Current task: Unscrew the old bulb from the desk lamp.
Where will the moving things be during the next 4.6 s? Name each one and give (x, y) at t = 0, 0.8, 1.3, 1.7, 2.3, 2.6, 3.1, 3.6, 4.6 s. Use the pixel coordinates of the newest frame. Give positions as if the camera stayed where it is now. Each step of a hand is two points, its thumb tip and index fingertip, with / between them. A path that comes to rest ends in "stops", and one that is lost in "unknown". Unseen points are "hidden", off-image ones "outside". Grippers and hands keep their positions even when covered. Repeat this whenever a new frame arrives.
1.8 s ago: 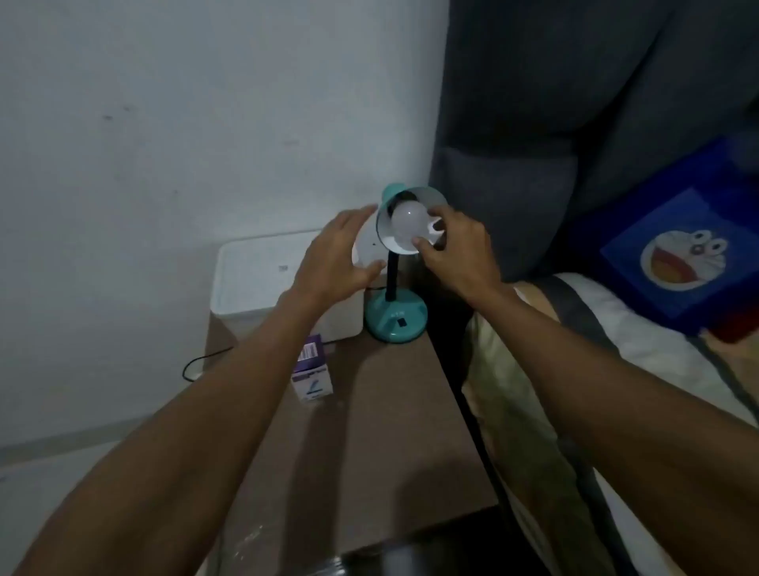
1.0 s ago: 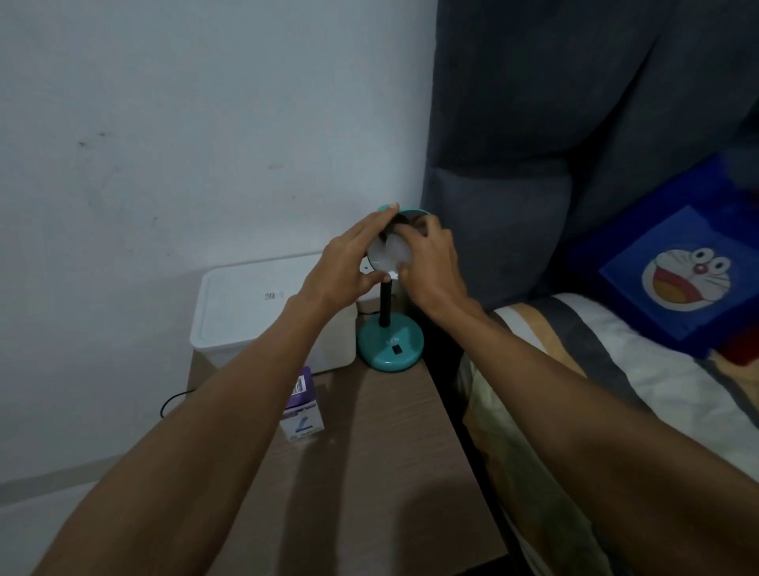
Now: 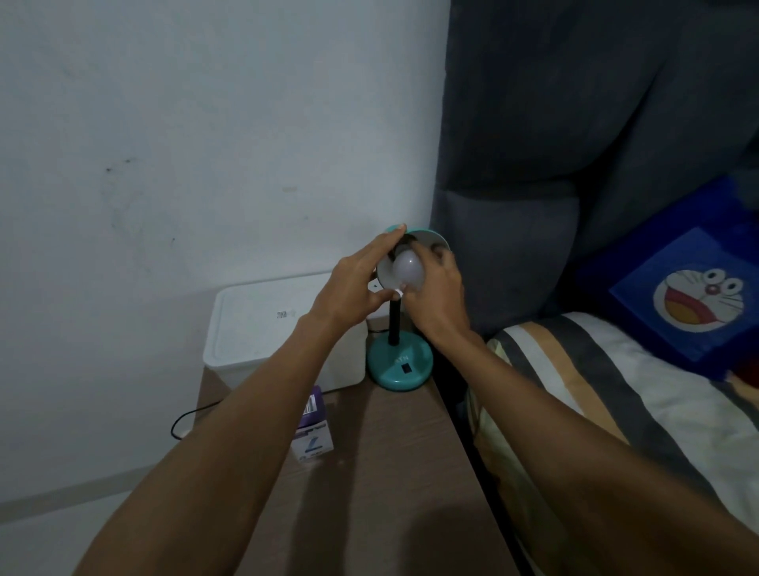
white light bulb: (408, 267) (409, 268) (411, 268) (412, 268) (412, 266) (412, 267) (412, 267) (413, 262) (393, 364)
left hand: (400, 295)/(398, 228) (399, 297)/(399, 230) (400, 295)/(398, 228) (398, 296)/(400, 228) (399, 296)/(399, 228) (398, 294)/(400, 228) (397, 294)/(400, 228) (397, 293)/(397, 226) (321, 408)/(280, 348)
right hand: (404, 281)/(412, 241) (404, 284)/(413, 245) (400, 274)/(419, 249) (397, 271)/(421, 250) (410, 274)/(412, 244) (401, 274)/(405, 242) (399, 274)/(406, 244) (404, 276)/(413, 241) (385, 382)/(397, 346)

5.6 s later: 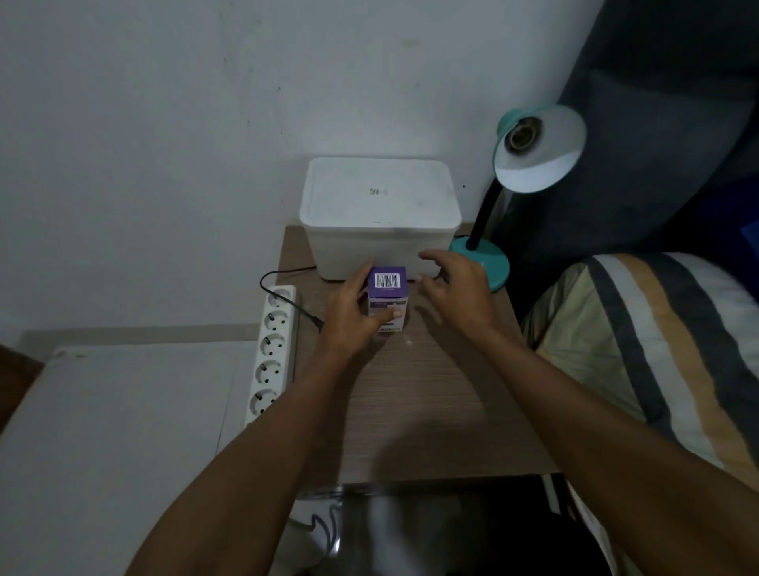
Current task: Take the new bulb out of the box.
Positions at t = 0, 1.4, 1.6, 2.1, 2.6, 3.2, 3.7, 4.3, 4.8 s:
white light bulb: hidden (393, 283) (393, 283) (392, 285) (389, 268) (431, 302) (429, 326) (434, 330) (459, 319)
purple and white bulb carton: (387, 297) (389, 298) (388, 298) (387, 299) (388, 299) (388, 298) (389, 298) (387, 283) (386, 276)
left hand: (397, 316)/(369, 265) (393, 317)/(365, 253) (393, 317)/(368, 258) (396, 317)/(366, 256) (397, 317)/(370, 258) (398, 318)/(358, 255) (398, 318)/(374, 260) (393, 302)/(375, 252) (398, 301)/(361, 248)
right hand: (419, 277)/(423, 253) (405, 233)/(418, 235) (400, 236)/(405, 234) (392, 286)/(387, 269) (391, 251)/(389, 239) (424, 232)/(411, 246) (395, 290)/(398, 281) (426, 295)/(424, 298) (456, 270)/(454, 267)

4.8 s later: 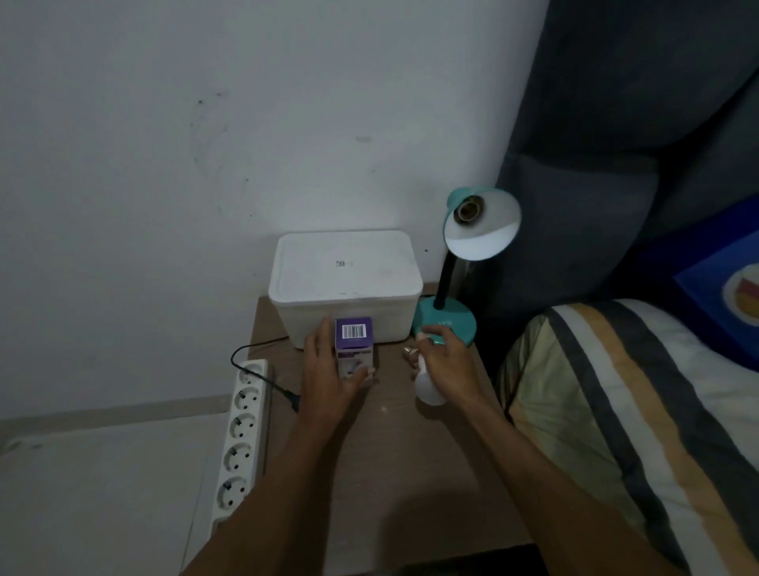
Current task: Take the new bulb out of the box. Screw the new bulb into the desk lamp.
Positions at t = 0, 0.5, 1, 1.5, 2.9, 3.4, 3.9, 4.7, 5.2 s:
white light bulb: (428, 384) (494, 277) (496, 231) (485, 224) stops
purple and white bulb carton: (355, 346) (364, 364) stops
left hand: (368, 368)/(329, 318) (451, 289)/(430, 217) (468, 260)/(468, 187) (470, 257)/(467, 190) stops
right hand: (421, 335)/(419, 331) (486, 251)/(492, 249) (474, 226)/(488, 216) (470, 235)/(491, 206) (469, 236)/(494, 210) (474, 227)/(494, 208) (472, 225)/(493, 212) (484, 213)/(501, 217) (481, 212)/(501, 216)

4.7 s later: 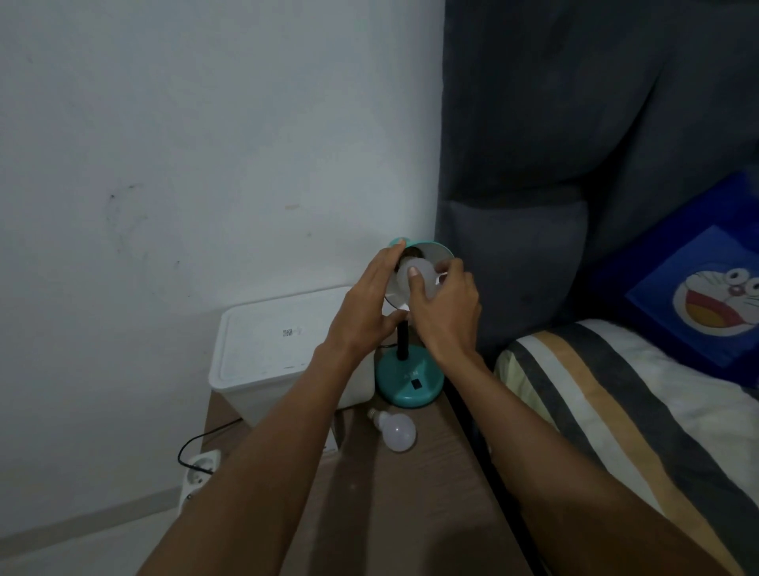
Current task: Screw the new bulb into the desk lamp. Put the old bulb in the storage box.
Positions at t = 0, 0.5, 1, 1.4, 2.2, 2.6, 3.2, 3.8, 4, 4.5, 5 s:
white storage box lid: (287, 334) (287, 334) (287, 334) (287, 334) (287, 334) (287, 334) (287, 334) (286, 332) (287, 332) (269, 333) (295, 508)
left hand: (410, 308)/(397, 246) (409, 310)/(395, 246) (408, 309)/(397, 246) (408, 310)/(397, 247) (409, 308)/(397, 248) (411, 313)/(401, 248) (294, 333)/(244, 297) (276, 377)/(233, 328) (278, 376)/(236, 326) (258, 390)/(208, 325) outside/(211, 495)
right hand: (417, 268)/(437, 267) (414, 267)/(437, 266) (398, 289)/(425, 255) (399, 285)/(432, 260) (394, 288)/(425, 257) (405, 276)/(431, 270) (306, 320)/(327, 293) (296, 365)/(349, 313) (299, 373)/(347, 309) (280, 387)/(335, 308) outside/(385, 448)

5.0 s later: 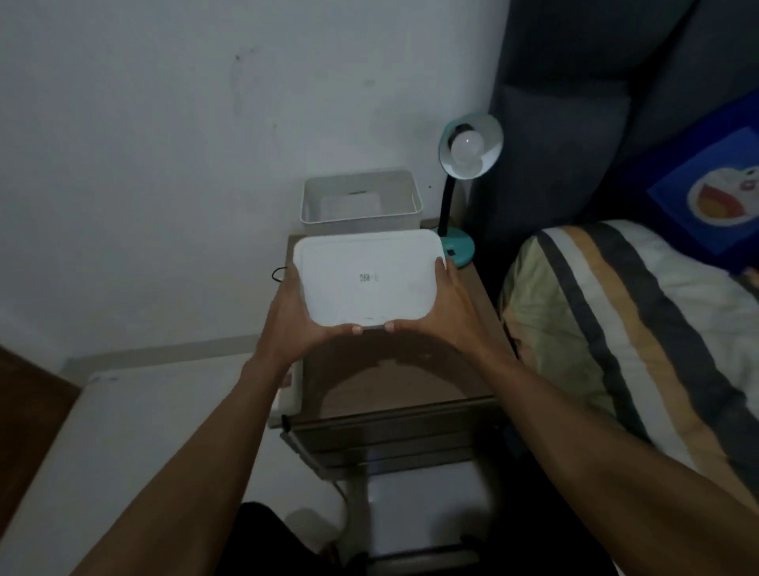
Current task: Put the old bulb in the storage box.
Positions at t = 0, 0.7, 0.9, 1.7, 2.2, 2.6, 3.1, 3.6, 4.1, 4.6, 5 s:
white light bulb: (431, 277) (431, 277) (431, 277) (425, 270) (378, 187) (352, 215) (359, 209) hidden hidden hidden hidden
white storage box lid: (369, 278) (388, 354) (389, 355) (388, 357) (388, 357) (388, 357) (388, 357) (388, 357) (391, 361) (375, 278) (357, 197)
left hand: (363, 326)/(318, 258) (388, 395)/(320, 342) (375, 333)/(319, 305) (357, 215)/(308, 199) (355, 216)/(317, 195) (356, 214)/(313, 195) (350, 221)/(291, 201) (373, 335)/(321, 318) (382, 386)/(324, 353) (366, 302)/(318, 287) (348, 208)/(308, 205)
right hand: (384, 323)/(431, 254) (403, 385)/(447, 339) (421, 326)/(446, 310) (422, 281)/(433, 260) (377, 198)/(385, 175) (359, 212)/(362, 202) (380, 194)/(387, 182) (420, 329)/(438, 312) (424, 365)/(449, 335) (415, 287)/(443, 256) (389, 200)/(418, 180)

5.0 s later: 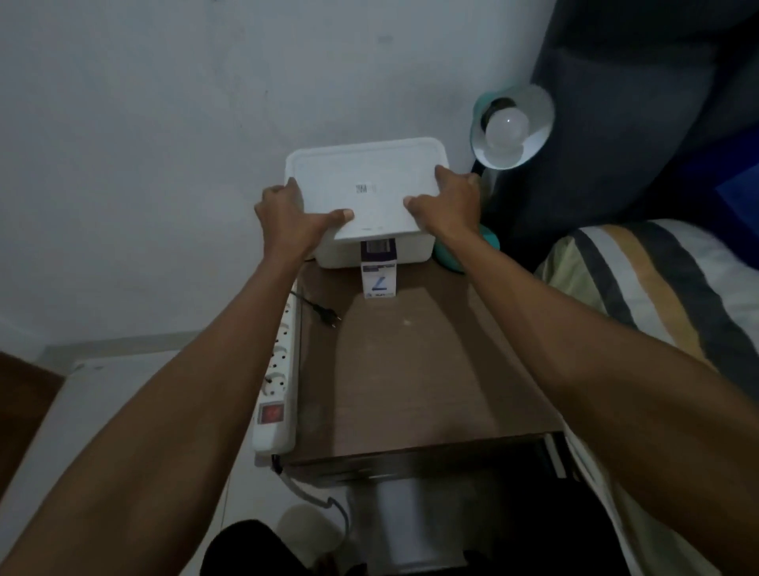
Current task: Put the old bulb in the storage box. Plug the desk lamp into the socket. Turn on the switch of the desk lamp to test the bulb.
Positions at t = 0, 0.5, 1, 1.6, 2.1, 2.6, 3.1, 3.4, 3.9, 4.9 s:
black lamp plug with cord: (327, 316) (327, 316) (327, 316) (315, 305) (308, 288) (279, 302) (283, 302) (283, 304) stops
left hand: (356, 207)/(305, 198) (359, 194)/(317, 187) (337, 192)/(302, 194) (303, 349)/(273, 307) (300, 365)/(262, 306) (301, 367)/(262, 308) (296, 365)/(262, 309) (299, 365)/(263, 308) (301, 366)/(264, 308) (467, 274)/(453, 255)
right hand: (406, 195)/(441, 169) (404, 184)/(428, 164) (393, 171)/(402, 155) (308, 317)/(305, 311) (296, 295)/(295, 295) (271, 309)/(271, 303) (275, 308)/(276, 308) (277, 311)/(277, 310) (294, 323)/(297, 312) (475, 277)/(477, 262)

